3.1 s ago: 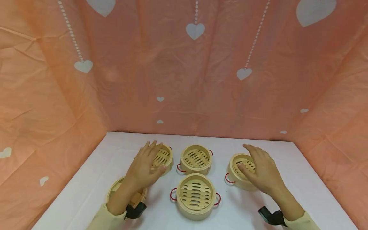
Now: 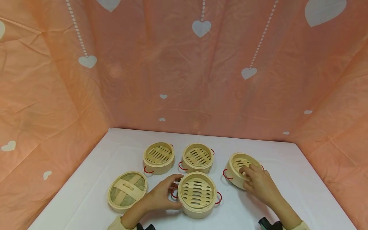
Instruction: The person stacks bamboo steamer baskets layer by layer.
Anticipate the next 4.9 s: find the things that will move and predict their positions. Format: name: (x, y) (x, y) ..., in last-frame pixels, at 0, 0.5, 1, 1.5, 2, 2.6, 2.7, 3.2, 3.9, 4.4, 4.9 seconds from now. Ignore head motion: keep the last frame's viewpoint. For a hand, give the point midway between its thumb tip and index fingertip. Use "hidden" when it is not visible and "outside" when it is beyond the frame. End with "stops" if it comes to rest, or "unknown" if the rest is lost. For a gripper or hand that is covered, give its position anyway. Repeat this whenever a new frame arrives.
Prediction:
bamboo steamer basket with red handles: (244, 170) (237, 169) (227, 171) (216, 176) (207, 181) (202, 186) (201, 185) (200, 186) stops
right hand: (241, 179) (234, 179) (224, 184) (215, 189) (205, 196) (199, 202) (199, 203) (197, 203) (194, 202) (194, 202) (197, 195)

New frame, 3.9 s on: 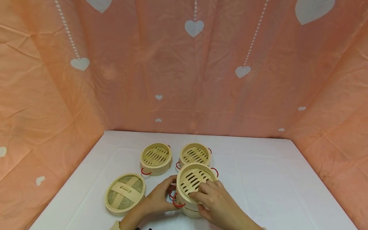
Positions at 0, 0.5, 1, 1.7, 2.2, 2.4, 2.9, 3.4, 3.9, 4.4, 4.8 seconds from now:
left hand: (181, 191) (181, 191) (181, 191) (181, 185) stops
right hand: (192, 201) (192, 201) (195, 194) (209, 174) (210, 165) (211, 162) (209, 156) (203, 159) (197, 162) (195, 165) (197, 167)

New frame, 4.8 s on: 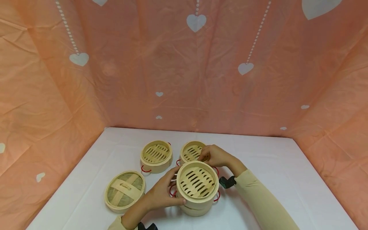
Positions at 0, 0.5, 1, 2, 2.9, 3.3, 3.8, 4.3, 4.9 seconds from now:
bamboo steamer basket with red handles: (195, 154) (196, 154) (196, 152) (201, 146) (200, 143) (200, 147) (200, 154) (199, 165) (198, 171)
right hand: (197, 165) (197, 165) (198, 161) (202, 152) (202, 152) (203, 156) (203, 165) (204, 176) (203, 183)

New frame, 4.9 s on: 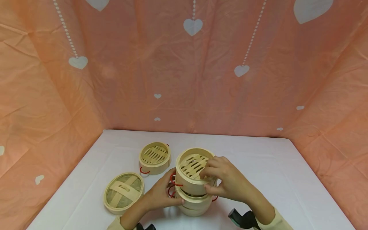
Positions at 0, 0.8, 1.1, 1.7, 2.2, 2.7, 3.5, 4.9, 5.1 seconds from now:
left hand: (182, 183) (182, 183) (182, 183) (182, 183) (176, 185) (162, 192) (150, 180) (155, 166) (155, 165)
right hand: (201, 183) (201, 185) (201, 189) (201, 190) (204, 175) stops

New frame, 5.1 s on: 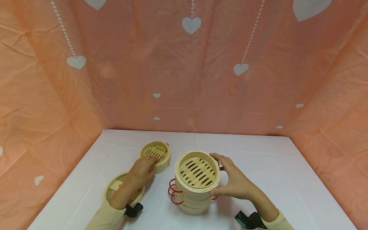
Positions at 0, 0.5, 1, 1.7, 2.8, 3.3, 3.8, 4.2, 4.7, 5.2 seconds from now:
bamboo steamer basket with red handles: (155, 157) (154, 158) (154, 159) (154, 159) (158, 159) (157, 155) (159, 147) (162, 140) (169, 138) (180, 145)
left hand: (154, 165) (153, 166) (151, 166) (152, 166) (155, 166) (156, 163) (157, 155) (158, 151) (166, 152) (177, 161)

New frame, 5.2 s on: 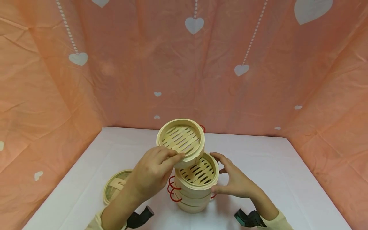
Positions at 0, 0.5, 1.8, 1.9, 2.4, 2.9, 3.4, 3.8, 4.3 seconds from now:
bamboo steamer basket with red handles: (181, 143) (191, 153) (199, 163) stops
left hand: (177, 159) (185, 169) (193, 178) (193, 178) (193, 177) (191, 177) (176, 170) (168, 172) (155, 184)

